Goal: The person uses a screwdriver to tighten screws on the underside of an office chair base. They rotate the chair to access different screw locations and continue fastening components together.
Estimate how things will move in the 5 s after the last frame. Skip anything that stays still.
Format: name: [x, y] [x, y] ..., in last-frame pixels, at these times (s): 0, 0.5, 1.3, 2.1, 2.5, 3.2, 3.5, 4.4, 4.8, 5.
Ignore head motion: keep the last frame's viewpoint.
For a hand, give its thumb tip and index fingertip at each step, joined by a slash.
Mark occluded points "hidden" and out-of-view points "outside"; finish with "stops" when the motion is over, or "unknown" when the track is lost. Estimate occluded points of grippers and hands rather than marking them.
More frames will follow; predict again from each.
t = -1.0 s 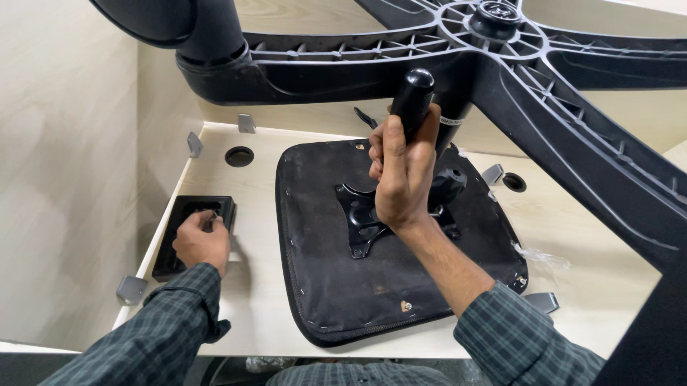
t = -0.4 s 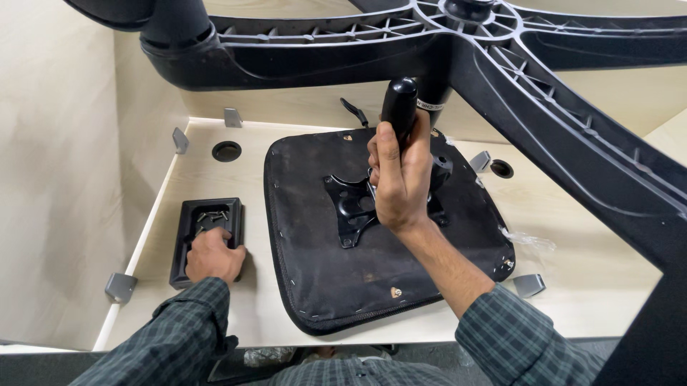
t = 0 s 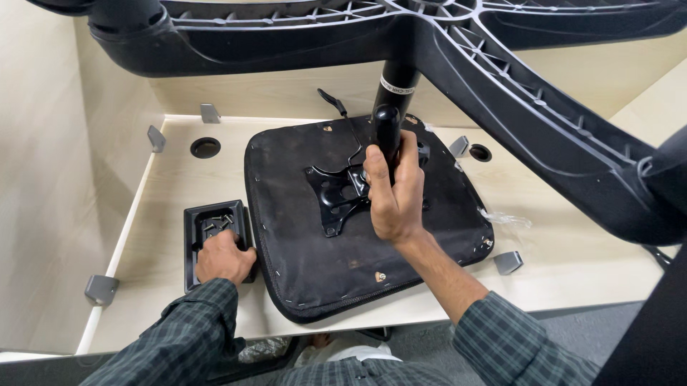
black-handled screwdriver: [385, 145] [374, 158] [380, 164] [349, 233] [348, 234] [346, 233] [344, 234] [438, 205] [436, 233] [465, 197]
black plastic tray of screws: [217, 243] [214, 225] [282, 202] [289, 203] [291, 200] [290, 198] [296, 204] stops
left hand: [249, 251]/[235, 239] [248, 233]/[239, 221] [320, 210]/[295, 206] [269, 226]/[261, 234] [273, 225]/[264, 229] [275, 206]/[265, 206] [278, 212]/[252, 205] [367, 232]/[367, 221] [418, 253]/[416, 235] [448, 259]/[441, 241]
right hand: [371, 149]/[375, 146] [361, 161]/[367, 159] [368, 168]/[372, 168] [333, 273]/[349, 236] [333, 270]/[349, 229] [330, 269]/[348, 232] [329, 267]/[345, 232] [422, 197]/[425, 195] [429, 206]/[429, 196] [455, 194]/[452, 188]

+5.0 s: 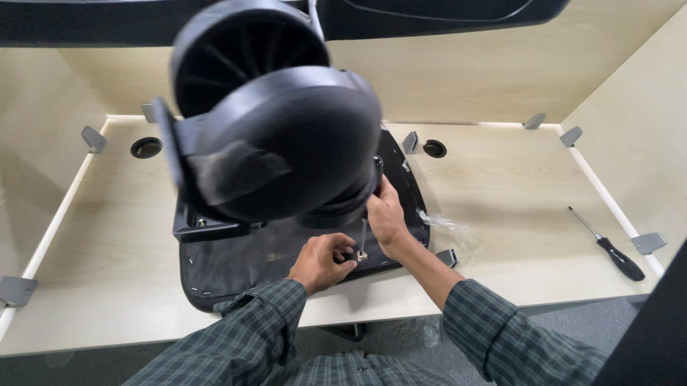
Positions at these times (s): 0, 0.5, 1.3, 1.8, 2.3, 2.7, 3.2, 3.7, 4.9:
black-handled screwdriver: [372, 195] [412, 182] [440, 200] [438, 204] [431, 212] [435, 213] [430, 207] [438, 204] [446, 213]
left hand: [354, 264]/[351, 244] [399, 248]/[392, 232] [422, 253]/[414, 248] [417, 256]/[413, 252] [416, 256]/[409, 247] [418, 252]/[406, 248] [421, 252]/[413, 242] [417, 254]/[409, 250] [418, 251]/[409, 251]
right hand: [360, 192]/[359, 185] [394, 179]/[402, 182] [428, 202]/[431, 201] [426, 206]/[429, 207] [409, 207]/[425, 214] [418, 229]/[434, 218] [420, 221]/[414, 204] [436, 223]/[425, 201] [437, 230]/[429, 217]

